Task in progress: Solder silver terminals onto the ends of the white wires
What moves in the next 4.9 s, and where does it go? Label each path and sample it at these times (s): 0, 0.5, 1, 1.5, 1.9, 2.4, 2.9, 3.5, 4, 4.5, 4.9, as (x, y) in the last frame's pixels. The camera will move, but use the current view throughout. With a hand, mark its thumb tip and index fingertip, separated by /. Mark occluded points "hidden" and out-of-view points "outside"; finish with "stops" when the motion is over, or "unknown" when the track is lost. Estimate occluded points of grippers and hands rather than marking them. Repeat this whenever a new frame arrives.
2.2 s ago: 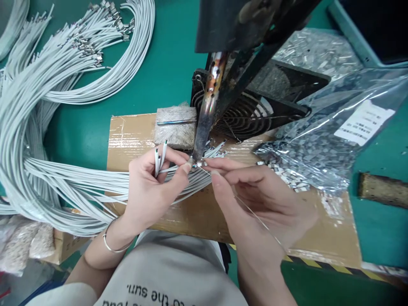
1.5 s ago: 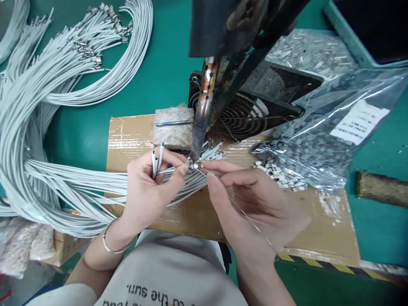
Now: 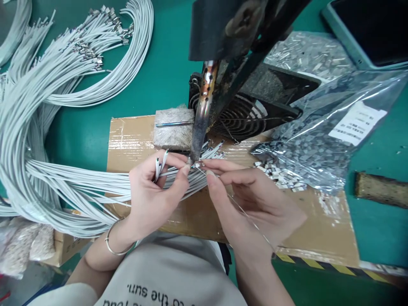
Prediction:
small bunch of white wires: (161, 173) (164, 183) (178, 212) (172, 218) (181, 225) (176, 219) (174, 219) (170, 219) (164, 219) (169, 221) (161, 208)
thin solder wire: (238, 207) (262, 214) (256, 250) (244, 268) (313, 246) (304, 238) (247, 259) (237, 252) (243, 262) (222, 254) (255, 253)
small silver terminal: (197, 165) (201, 179) (208, 213) (192, 230) (223, 234) (221, 232) hidden hidden hidden hidden hidden
small silver terminal: hidden hidden hidden hidden hidden (263, 187) (193, 221) (191, 229) (194, 230) (190, 220) (206, 214)
left hand: (188, 167)/(190, 174) (193, 178)/(191, 187) (186, 212)/(178, 217) (179, 223)/(187, 228) (192, 228)/(189, 240) (188, 218)/(189, 220) (188, 222)/(173, 230) (191, 227)/(173, 228) (192, 222)/(179, 233) (188, 213)/(184, 222) (189, 206)/(183, 211)
right hand: (208, 178)/(213, 185) (232, 174)/(223, 172) (215, 208)/(212, 212) (191, 228)/(194, 242) (332, 220)/(247, 203) (265, 189)/(261, 188) (197, 223)/(192, 226) (192, 228)/(189, 228) (195, 236)/(194, 242) (191, 223)/(188, 228) (210, 213)/(208, 213)

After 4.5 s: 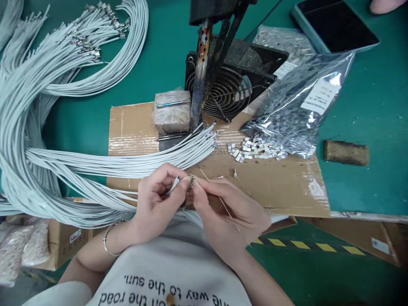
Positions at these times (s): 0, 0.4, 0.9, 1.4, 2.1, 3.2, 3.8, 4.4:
small bunch of white wires: (173, 186) (165, 176) (166, 174) (165, 172) (166, 172) (167, 172) (168, 172) (169, 168)
thin solder wire: (221, 200) (248, 195) (248, 191) (246, 192) (244, 196) (254, 191) (246, 190) (243, 189)
small silver terminal: (192, 181) (206, 175) (201, 171) (198, 173) (198, 174) (209, 172) (200, 172) (200, 168)
left hand: (190, 177)/(186, 186) (190, 172)/(185, 177) (193, 173)/(188, 176) (191, 169)/(186, 176) (191, 170)/(187, 176) (193, 170)/(188, 177) (196, 172)/(192, 178) (194, 169)/(193, 173)
right hand: (193, 185)/(191, 182) (209, 176)/(208, 172) (207, 170)/(203, 169) (205, 175)/(203, 172) (205, 179)/(202, 173) (215, 174)/(216, 168) (206, 173)/(203, 166) (212, 168)/(203, 162)

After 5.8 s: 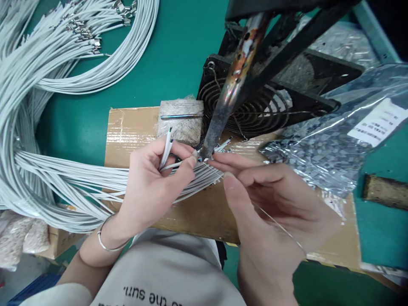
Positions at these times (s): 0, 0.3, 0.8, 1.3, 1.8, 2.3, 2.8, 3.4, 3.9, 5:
small bunch of white wires: (164, 163) (163, 163) (164, 164) (163, 164) (163, 165) (163, 165) (163, 166) (163, 167) (163, 167) (188, 210)
thin solder wire: (263, 211) (263, 211) (263, 212) (259, 212) (260, 211) (260, 211) (260, 209) (258, 208) (255, 205) (300, 232)
small silver terminal: (204, 158) (205, 158) (206, 159) (205, 159) (207, 160) (207, 160) (207, 161) (207, 162) (206, 162) (230, 195)
left hand: (197, 158)/(196, 166) (195, 158)/(194, 166) (196, 159)/(195, 166) (195, 158)/(194, 166) (195, 158)/(193, 166) (196, 160)/(194, 167) (198, 162)/(195, 168) (196, 162)/(195, 170) (196, 163)/(195, 170) (198, 215)/(205, 223)
right hand: (222, 175)/(231, 186) (223, 177)/(231, 186) (222, 175)/(229, 185) (218, 176)/(227, 184) (219, 175)/(229, 184) (220, 176)/(227, 185) (218, 174)/(228, 184) (218, 172)/(224, 180) (217, 173)/(221, 180) (250, 184)/(255, 182)

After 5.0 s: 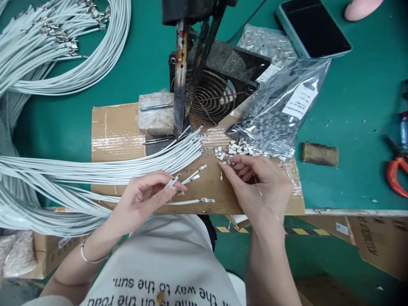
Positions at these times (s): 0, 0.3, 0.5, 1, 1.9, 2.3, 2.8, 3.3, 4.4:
small bunch of white wires: (171, 185) (166, 180) (162, 180) (160, 183) (157, 190) (160, 190) (152, 182) (153, 179) (152, 176)
thin solder wire: (260, 192) (266, 188) (255, 189) (219, 196) (226, 197) (215, 198) (226, 196) (227, 191) (225, 189)
small silver terminal: (224, 162) (221, 170) (211, 176) (178, 179) (184, 187) (183, 181) (185, 177) (188, 171) (183, 173)
left hand: (179, 187)/(186, 193) (175, 179)/(174, 174) (176, 177)/(169, 181) (177, 179)/(167, 191) (181, 189)/(173, 201) (178, 181)/(173, 197) (178, 179)/(174, 185) (179, 177)/(175, 182) (180, 171)/(175, 180)
right hand: (223, 162)/(226, 160) (221, 169)/(230, 169) (210, 174)/(218, 174) (183, 181)/(177, 179) (184, 193)/(184, 195) (184, 183)/(183, 190) (189, 180)/(187, 177) (194, 170)/(189, 168) (189, 172)/(186, 170)

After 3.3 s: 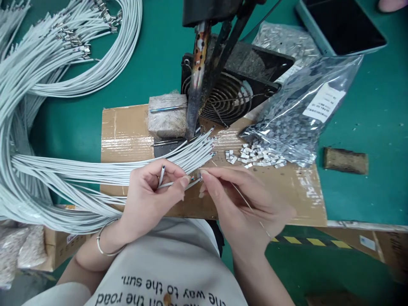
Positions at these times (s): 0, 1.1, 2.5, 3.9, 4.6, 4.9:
small bunch of white wires: (162, 182) (161, 179) (158, 156) (157, 152) stops
thin solder wire: (243, 198) (241, 196) (233, 183) (235, 178) stops
small silver terminal: (199, 175) (194, 177) (191, 148) (191, 142) stops
left hand: (189, 181)/(186, 186) (190, 175)/(185, 184) (184, 153)/(182, 156) (183, 147)/(182, 150) stops
right hand: (205, 174)/(202, 172) (200, 176)/(197, 174) (203, 164)/(209, 170) (204, 155)/(209, 162) stops

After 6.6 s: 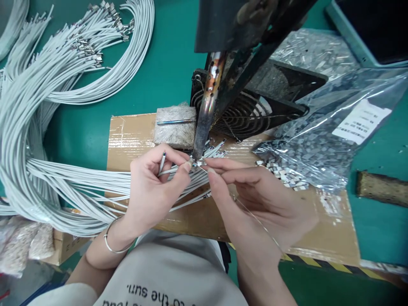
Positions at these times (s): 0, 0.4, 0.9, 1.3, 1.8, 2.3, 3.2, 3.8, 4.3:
small bunch of white wires: (162, 171) (162, 172) (162, 171) (162, 170) (162, 171) (162, 171) (162, 171) (165, 177) (179, 214)
thin solder wire: (244, 207) (244, 207) (242, 208) (243, 208) (242, 210) (243, 209) (242, 210) (248, 220) (316, 240)
small silver terminal: (199, 163) (200, 164) (199, 163) (199, 163) (199, 164) (199, 163) (199, 164) (199, 171) (213, 200)
left hand: (191, 167)/(189, 172) (190, 166)/(189, 173) (191, 166)/(188, 172) (190, 164)/(187, 171) (191, 167)/(187, 173) (190, 164)/(187, 170) (190, 164)/(187, 171) (193, 172)/(189, 178) (200, 216)/(205, 226)
right hand: (211, 174)/(215, 181) (209, 175)/(214, 181) (206, 176)/(211, 181) (206, 176)/(211, 181) (207, 177)/(212, 182) (208, 174)/(211, 180) (205, 178)/(210, 183) (251, 170)/(257, 175) (254, 197)/(257, 196)

